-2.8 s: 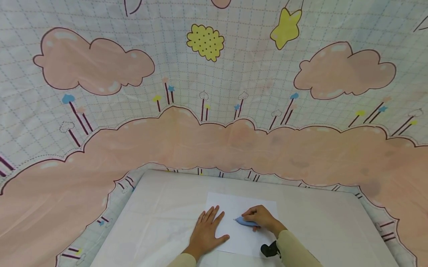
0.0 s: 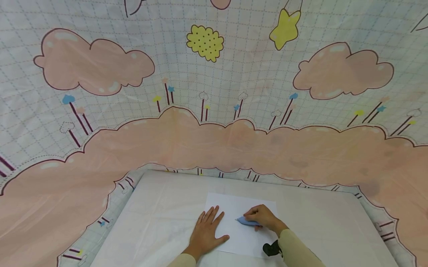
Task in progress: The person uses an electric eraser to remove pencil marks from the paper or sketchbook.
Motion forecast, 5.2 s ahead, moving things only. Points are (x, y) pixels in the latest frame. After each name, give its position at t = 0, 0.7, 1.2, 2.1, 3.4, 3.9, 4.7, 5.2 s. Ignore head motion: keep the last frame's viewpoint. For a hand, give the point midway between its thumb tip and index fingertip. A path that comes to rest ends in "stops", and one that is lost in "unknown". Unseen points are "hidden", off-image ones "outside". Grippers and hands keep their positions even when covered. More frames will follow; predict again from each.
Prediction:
light blue electric eraser: (247, 221) (248, 222) (249, 222) (252, 222) (260, 223) (261, 224) (283, 221) (293, 222)
right hand: (239, 217) (240, 217) (241, 217) (246, 218) (252, 219) (253, 219) (276, 220) (288, 221)

